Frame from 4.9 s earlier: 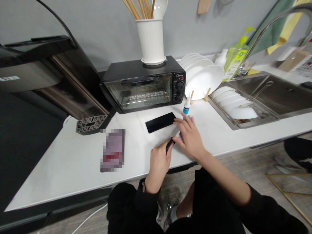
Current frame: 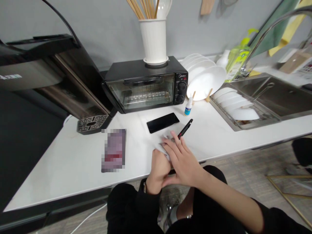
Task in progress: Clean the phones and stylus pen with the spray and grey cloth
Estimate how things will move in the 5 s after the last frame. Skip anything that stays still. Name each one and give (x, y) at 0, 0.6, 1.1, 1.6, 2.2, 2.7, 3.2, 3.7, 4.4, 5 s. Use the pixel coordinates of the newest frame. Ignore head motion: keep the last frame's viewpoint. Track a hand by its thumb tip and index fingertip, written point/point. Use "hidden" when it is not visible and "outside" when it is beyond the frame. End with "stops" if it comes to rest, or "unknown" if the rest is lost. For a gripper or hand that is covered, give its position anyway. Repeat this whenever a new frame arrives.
dark grey phone with oval camera and small label: (180, 135) (182, 134) (180, 137) (180, 134) (178, 137) (177, 137) (179, 133) (180, 129) (172, 138) (175, 133)
small grey cloth: (166, 145) (169, 149) (184, 129) (178, 134) (179, 127) (180, 129) (167, 148) (177, 129) (177, 125) (177, 121)
right hand: (168, 163)/(170, 133) (171, 164)/(169, 134) (173, 152)/(176, 129) (170, 153)/(172, 129) (169, 157)/(172, 129) (170, 156)/(172, 130) (165, 166)/(164, 138) (187, 126)/(174, 122) (165, 141)/(162, 136) (173, 123)/(173, 130)

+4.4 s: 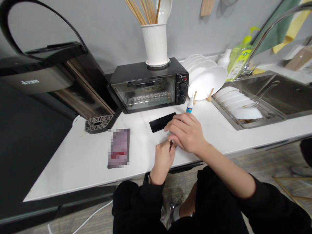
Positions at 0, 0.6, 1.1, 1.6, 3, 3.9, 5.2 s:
dark grey phone with oval camera and small label: (174, 138) (176, 133) (177, 142) (178, 144) stops
small grey cloth: (177, 124) (177, 120) (185, 132) (183, 136) (180, 138) (184, 139) (181, 144)
left hand: (173, 142)/(173, 145) (172, 141)/(174, 146) (175, 151)/(178, 139) (167, 157)/(163, 135) (170, 159)/(154, 133) (170, 158)/(156, 133) (168, 158)/(159, 135)
right hand: (166, 139)/(163, 135) (173, 123)/(174, 129) (188, 125)/(187, 134) (164, 164)/(169, 141) (172, 158)/(178, 135) (176, 161)/(181, 137) (173, 164)/(175, 142)

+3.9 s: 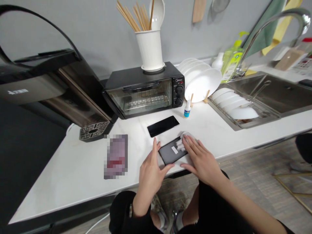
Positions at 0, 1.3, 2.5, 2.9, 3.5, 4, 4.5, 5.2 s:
small grey cloth: (183, 142) (181, 147) (169, 139) (179, 141) (162, 143) (175, 138) (176, 138) (168, 150)
left hand: (170, 163)/(154, 137) (167, 162)/(157, 139) (161, 164)/(159, 140) (165, 163)/(157, 140) (163, 164)/(157, 140) (164, 163)/(156, 140) (163, 165)/(157, 140) (161, 164)/(158, 140)
right hand: (176, 165)/(180, 140) (173, 169)/(174, 146) (163, 164)/(168, 141) (172, 161)/(178, 135) (160, 158)/(164, 135) (169, 154)/(176, 132) (168, 155)/(177, 131) (165, 165)/(161, 146)

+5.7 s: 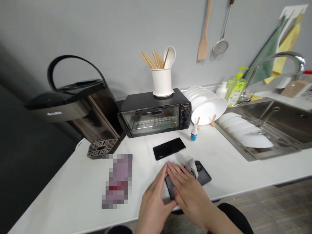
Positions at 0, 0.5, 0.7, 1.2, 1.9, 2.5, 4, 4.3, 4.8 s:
dark grey phone with oval camera and small label: (188, 179) (186, 174) (187, 179) (185, 178) (185, 173) (187, 175) (185, 177) (175, 157) (175, 157)
small grey cloth: (187, 167) (178, 169) (187, 175) (194, 169) (169, 180) (173, 186) (191, 173) (190, 163) (191, 163)
left hand: (170, 198)/(165, 165) (168, 196)/(165, 165) (171, 197)/(165, 165) (173, 197)/(165, 164) (168, 193)/(165, 165) (173, 198)/(167, 165) (174, 197)/(168, 166) (170, 170)/(167, 151) (164, 155)/(165, 149)
right hand: (177, 186)/(165, 168) (166, 209)/(166, 176) (179, 213)/(174, 182) (182, 201)/(182, 170) (167, 216)/(171, 173) (171, 233)/(172, 180) (185, 196)/(181, 171) (195, 174)/(188, 158) (196, 167)/(187, 158)

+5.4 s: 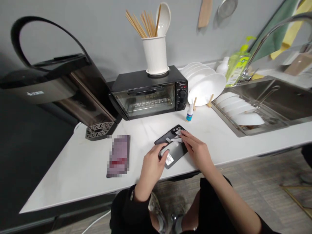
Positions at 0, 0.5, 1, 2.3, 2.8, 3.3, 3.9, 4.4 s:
black-screen phone with silver-grey back and barcode label: (175, 152) (175, 156) (177, 154) (182, 151) (182, 150) (182, 151) (179, 152) (183, 150)
small grey cloth: (177, 136) (176, 144) (179, 143) (166, 161) (167, 160) (173, 158) (181, 144) (176, 146)
left hand: (168, 151)/(167, 144) (172, 167)/(166, 145) stops
right hand: (185, 141)/(177, 136) (181, 152)/(174, 142) (177, 167)/(179, 146) (168, 179)/(170, 152) (167, 185)/(167, 157) (175, 179)/(175, 154) (176, 166)/(178, 145) (171, 171)/(174, 147)

